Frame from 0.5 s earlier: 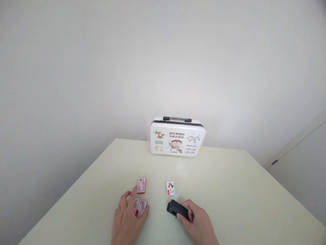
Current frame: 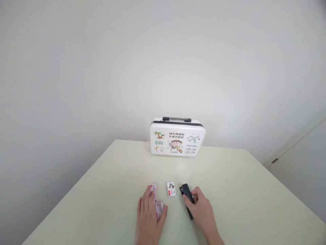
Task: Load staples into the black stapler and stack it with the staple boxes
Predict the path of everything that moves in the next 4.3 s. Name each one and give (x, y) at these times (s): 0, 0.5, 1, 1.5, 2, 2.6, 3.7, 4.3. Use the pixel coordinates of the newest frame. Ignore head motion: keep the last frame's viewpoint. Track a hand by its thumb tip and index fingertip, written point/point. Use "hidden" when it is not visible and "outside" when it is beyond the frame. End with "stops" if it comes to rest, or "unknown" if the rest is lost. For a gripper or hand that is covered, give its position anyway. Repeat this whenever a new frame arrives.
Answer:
black stapler: (187, 200) (171, 206) (147, 208) (136, 204) stops
pink and white staple box: (159, 208) (163, 206) (139, 212) (128, 209) stops
red-bordered staple box: (153, 191) (158, 189) (134, 192) (129, 192) (124, 191) stops
small white box with stapler picture: (171, 189) (165, 191) (141, 194) (130, 191) stops
left hand: (162, 206)/(156, 189) (165, 204)/(161, 186) (138, 209)/(141, 192) (126, 204)/(125, 187) (169, 214)/(169, 195) stops
right hand: (186, 196)/(190, 198) (171, 201)/(170, 199) (147, 206)/(145, 199) (151, 198)/(149, 193) (188, 214)/(187, 198) (183, 216)/(182, 198) unknown

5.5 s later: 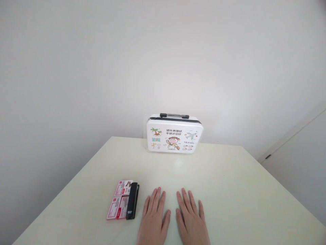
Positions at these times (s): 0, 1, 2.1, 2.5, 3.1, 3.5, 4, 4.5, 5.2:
black stapler: (132, 201) (132, 201) (132, 201) (132, 201) (132, 201) (132, 201) (132, 201) (145, 198) (167, 193)

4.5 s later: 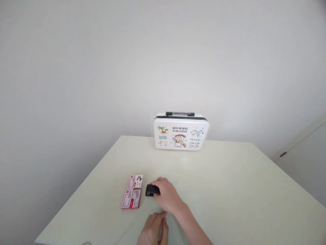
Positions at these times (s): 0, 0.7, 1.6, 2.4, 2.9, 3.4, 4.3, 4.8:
black stapler: (154, 191) (175, 187) (183, 187) (183, 187) (183, 187) (183, 187) (189, 194) (188, 194)
pink and white staple box: (135, 198) (135, 198) (173, 215) (172, 210) (179, 207) (186, 207) (182, 209) (182, 209)
left hand: (163, 219)/(168, 214) (167, 208)/(169, 190) (172, 226)/(174, 204) (170, 217)/(171, 189) (171, 217)/(173, 193) (168, 208)/(169, 202) (175, 203)/(174, 196) (174, 204)/(174, 197)
right hand: (158, 194)/(151, 186) (179, 182)/(179, 177) (177, 211)/(179, 221) (180, 207)/(177, 210) (186, 200)/(187, 206) (195, 213)/(190, 199) (180, 196)/(177, 196) (180, 196)/(179, 195)

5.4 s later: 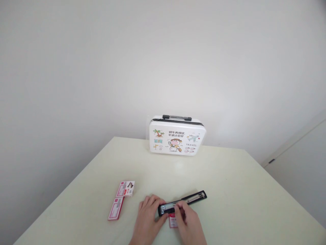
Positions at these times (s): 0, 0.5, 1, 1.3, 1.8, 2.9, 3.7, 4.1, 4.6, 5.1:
black stapler: (182, 203) (182, 203) (170, 207) (176, 202) (186, 205) (175, 209) (175, 210) stops
pink and white staple box: (175, 220) (177, 222) (178, 223) (178, 223) (162, 214) (166, 216) hidden hidden hidden hidden
red-bordered staple box: (116, 208) (116, 208) (116, 208) (116, 208) (116, 208) (143, 223) (167, 218) (166, 218) (166, 218) hidden
red-bordered staple box: (122, 189) (122, 189) (122, 189) (122, 189) (122, 189) (122, 189) (122, 189) (122, 189) (143, 221) (167, 218)
left hand: (167, 215)/(167, 207) (168, 214)/(168, 206) (168, 216)/(167, 206) (161, 214)/(165, 199) (158, 227)/(169, 197) (136, 240)/(143, 213) (164, 234)/(175, 206) (124, 186)/(128, 176) (137, 235)/(143, 208) (159, 222)/(163, 196)
right hand: (176, 205)/(174, 211) (183, 210)/(184, 222) (175, 213)/(177, 208) (182, 209)/(183, 206) (185, 206)/(185, 200) (174, 213)/(175, 203) (173, 214)/(173, 206) (174, 213)/(174, 205) (173, 215)/(174, 206) (179, 217)/(178, 205)

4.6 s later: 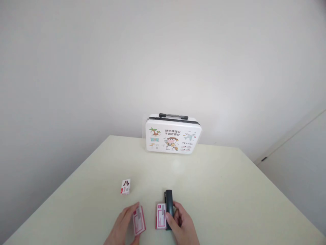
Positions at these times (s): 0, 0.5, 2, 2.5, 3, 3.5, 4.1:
black stapler: (169, 209) (170, 209) (193, 198) (216, 197) stops
red-bordered staple box: (139, 220) (162, 215) (186, 203) (209, 200) stops
small white box with stapler picture: (125, 186) (125, 186) (183, 187) (203, 185) stops
left hand: (132, 234)/(138, 206) (154, 220)/(158, 194) (186, 203)/(188, 202) (196, 195)/(196, 193) (153, 214)/(154, 195) unknown

